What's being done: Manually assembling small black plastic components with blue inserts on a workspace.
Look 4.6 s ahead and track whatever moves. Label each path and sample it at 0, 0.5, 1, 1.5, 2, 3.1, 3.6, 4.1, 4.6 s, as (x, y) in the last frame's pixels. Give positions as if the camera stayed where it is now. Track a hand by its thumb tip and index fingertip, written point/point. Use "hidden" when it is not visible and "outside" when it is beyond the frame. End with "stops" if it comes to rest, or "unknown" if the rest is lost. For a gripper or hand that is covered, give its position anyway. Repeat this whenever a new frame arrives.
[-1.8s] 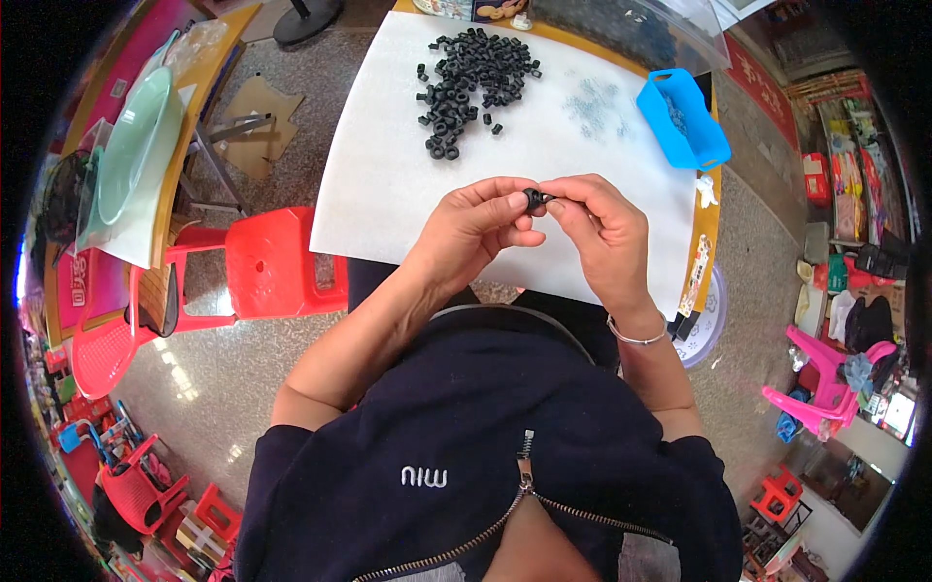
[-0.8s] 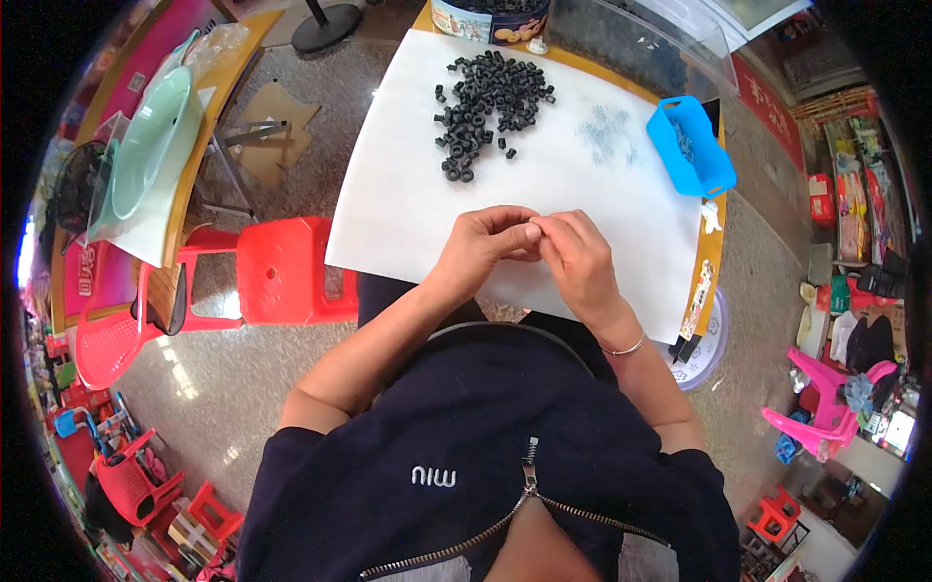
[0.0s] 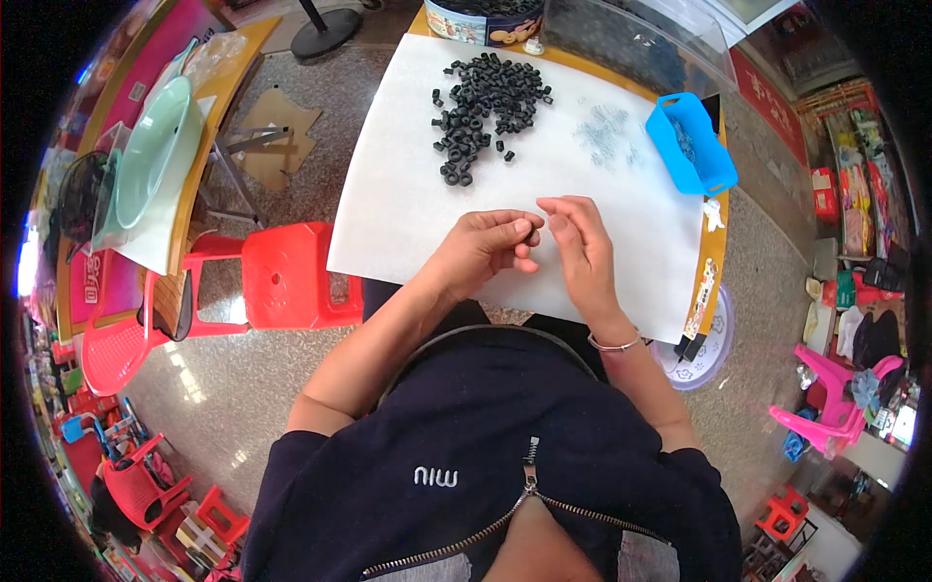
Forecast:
black plastic housing: (532, 230) (600, 103) (652, 4) hidden hidden hidden hidden hidden hidden
black plastic housing: hidden hidden hidden hidden (502, 137) (518, 190) (515, 198) (514, 196) (524, 201)
left hand: (527, 220)/(541, 227) (530, 202)/(549, 219) (512, 184)/(535, 198) (512, 189)/(535, 194) (512, 188)/(532, 193) (508, 190)/(519, 182) (510, 198)/(517, 192) (508, 195)/(517, 190) (516, 198)/(526, 194)
right hand: (552, 218)/(545, 203) (534, 211)/(516, 209) (643, 12)/outside (493, 148)/(487, 133) (506, 146)/(497, 135) (536, 196)/(529, 182) (613, 194)/(615, 188) (576, 195)/(578, 192) (537, 199)/(547, 200)

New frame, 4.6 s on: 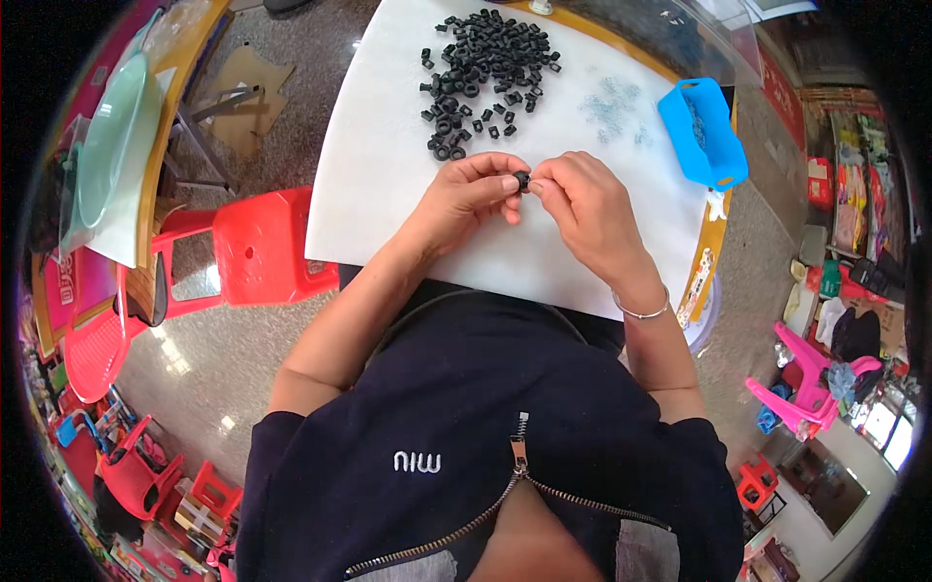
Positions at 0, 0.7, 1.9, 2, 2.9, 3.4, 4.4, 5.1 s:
black plastic housing: (521, 180) (516, 178) (513, 169) (514, 169) hidden hidden outside hidden
small black plastic plunger: (510, 129) (510, 129) (527, 168) (527, 168) hidden hidden hidden hidden
left hand: (513, 178)/(524, 172) (505, 175)/(521, 167) (502, 166)/(513, 160) (502, 167)/(515, 160) (518, 176)/(529, 171) (508, 164)/(526, 171) stops
right hand: (539, 184)/(548, 185) (525, 134)/(529, 130) (538, 172)/(530, 159) (537, 171)/(532, 160) (534, 190)/(530, 176) (518, 172)/(513, 154) outside (485, 96)/(483, 83)

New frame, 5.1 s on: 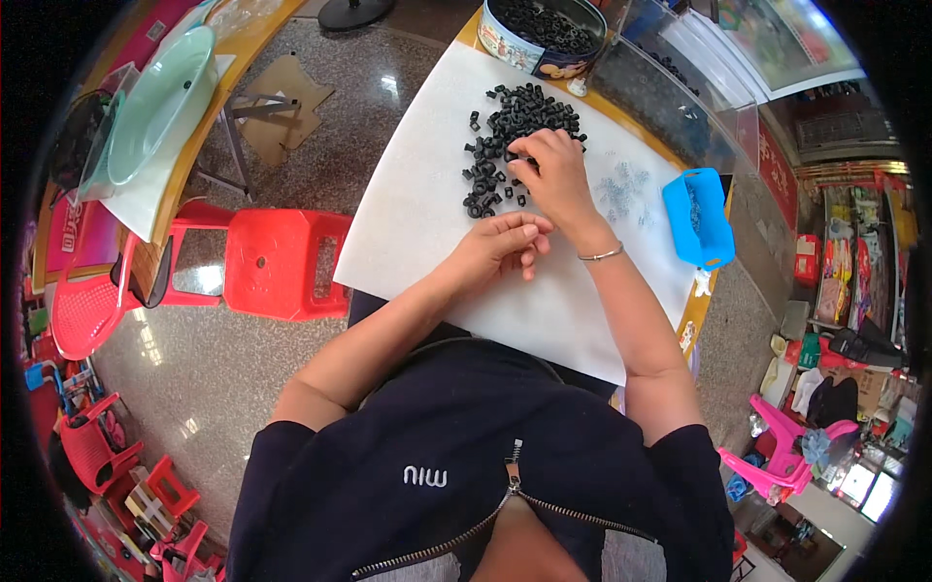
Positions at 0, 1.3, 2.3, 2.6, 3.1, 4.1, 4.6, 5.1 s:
black plastic housing: (511, 156) (537, 232) (531, 232) (532, 231) (533, 231) (535, 231) (543, 232) hidden
tiny bluish metal spring: hidden hidden hidden hidden (617, 234) (609, 244) (584, 231) (576, 229)
right hand: (517, 165)/(518, 152) (568, 243)/(568, 232) (613, 233)/(617, 228) (615, 236)/(620, 228) (618, 240)/(622, 231) (613, 249)/(612, 238) (591, 235)/(588, 223) (587, 236)/(588, 227)

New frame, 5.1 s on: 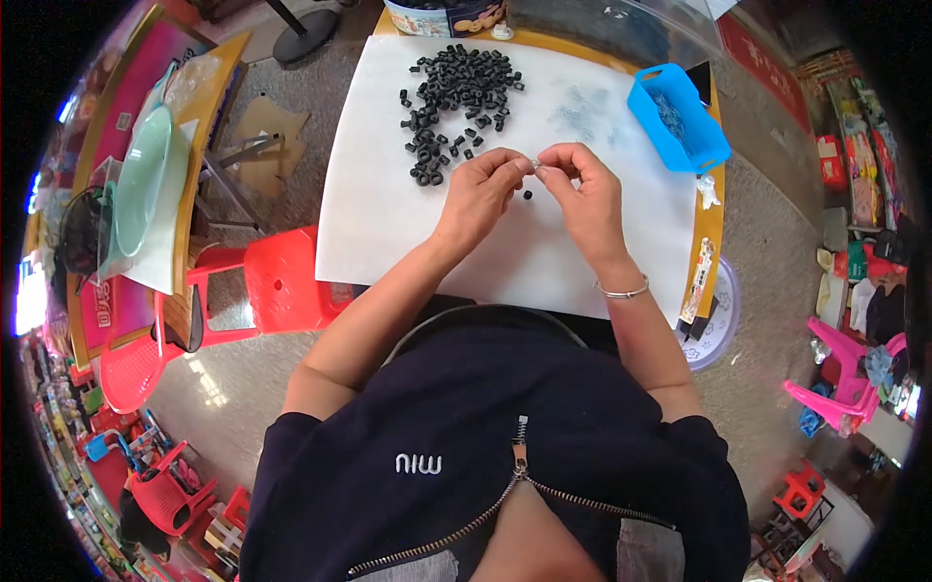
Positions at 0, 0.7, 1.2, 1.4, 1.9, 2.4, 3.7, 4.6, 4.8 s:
black plastic housing: hidden hidden (515, 171) (508, 179) (502, 188) (477, 184) (491, 191) (496, 194) (496, 197)
small black plastic plunger: (527, 194) (527, 194) (527, 194) (527, 194) (529, 192) (532, 191) (496, 189) (496, 193) (500, 196)
tiny bluish metal spring: (533, 166) (548, 153) (540, 167) (519, 174) hidden hidden hidden hidden hidden
left hand: (522, 162)/(529, 171) (535, 150)/(540, 156) (504, 167)/(524, 153) (496, 179)/(510, 169) (488, 188)/(504, 177) (464, 184)/(482, 173) (480, 190)/(497, 179) (485, 194)/(500, 185) (488, 196)/(503, 187)
right hand: (544, 168)/(544, 160) (555, 158)/(554, 147) (555, 171)/(550, 161) (533, 181)/(531, 172) (521, 192)/(510, 174) (538, 200)/(536, 181) (510, 192)/(504, 180) stops

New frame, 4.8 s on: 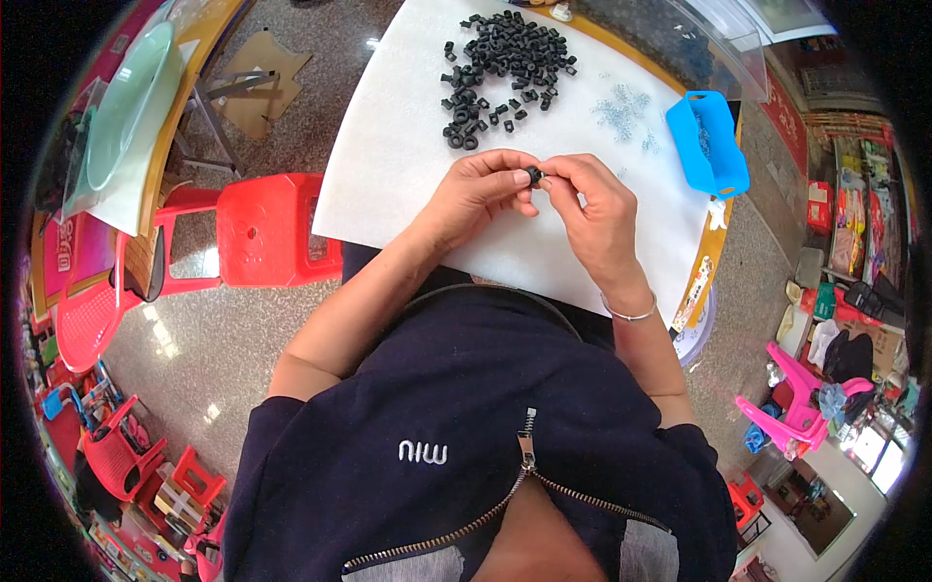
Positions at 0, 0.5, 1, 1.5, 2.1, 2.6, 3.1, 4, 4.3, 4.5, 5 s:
black plastic housing: (533, 176) (534, 184) hidden hidden hidden (546, 153) hidden hidden hidden hidden hidden
black plastic housing: hidden hidden hidden hidden hidden hidden hidden (520, 93) (539, 137) (534, 148) (526, 168)
left hand: (522, 173)/(538, 167) (528, 181)/(539, 175) (538, 185)/(546, 184) (532, 175)/(545, 181) (539, 178)/(548, 196) (535, 134)/(558, 156) (542, 199)/(543, 195) (515, 163)/(525, 160) (525, 142)/(532, 130) (525, 156)/(533, 143) (520, 169)/(525, 156)
right hand: (552, 179)/(548, 167) (554, 191)/(543, 174) (548, 199)/(547, 187) (559, 175)/(557, 159) (540, 161)/(531, 160) (556, 159)/(559, 140) outside (528, 104)/(527, 91) (549, 148)/(546, 141) (545, 160)/(543, 156) (630, 180)/(631, 174)

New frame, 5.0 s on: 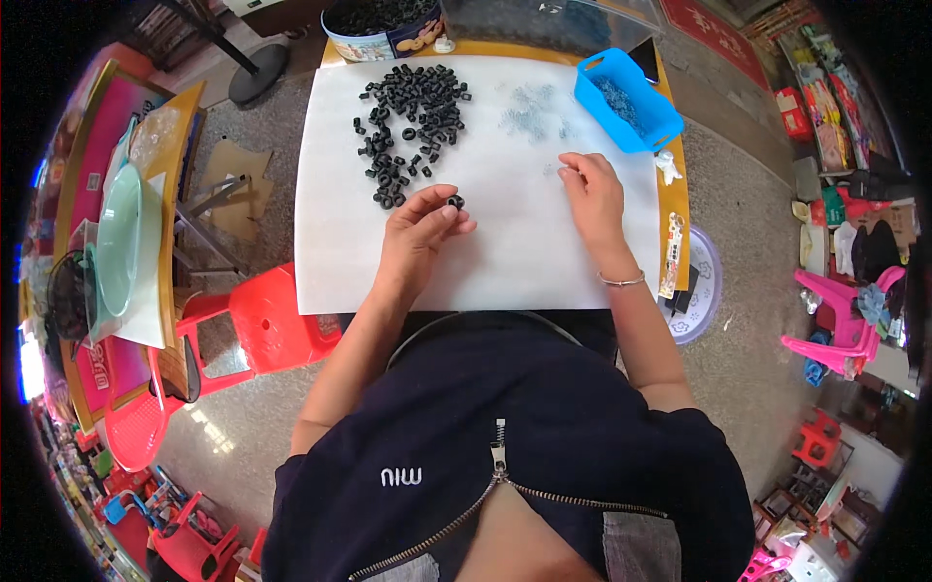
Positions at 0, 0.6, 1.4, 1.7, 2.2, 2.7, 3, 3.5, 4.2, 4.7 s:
black plastic housing: (456, 202) (457, 203) (447, 210) (418, 208) (415, 206) (419, 209) (422, 211) (420, 217) hidden hidden
small black plastic plunger: (427, 170) (427, 170) (427, 170) (427, 170) (437, 176) (421, 204) (425, 206) (427, 213) hidden hidden
left hand: (450, 205)/(452, 192) (449, 205)/(457, 193) (436, 214)/(444, 198) (408, 214)/(416, 199) (404, 211)/(415, 197) (407, 217)/(418, 201) (409, 217)/(422, 202) (414, 217)/(425, 206) (428, 225)/(441, 216) (443, 223)/(454, 212)
right hand: (563, 172)/(563, 166) (526, 184)/(525, 176) (461, 203)/(453, 194) (438, 166)/(435, 161) (437, 179)/(433, 167) (429, 209)/(417, 196) (434, 207)/(422, 198) (436, 214)/(422, 206) (448, 232)/(433, 220) (456, 227)/(443, 215)

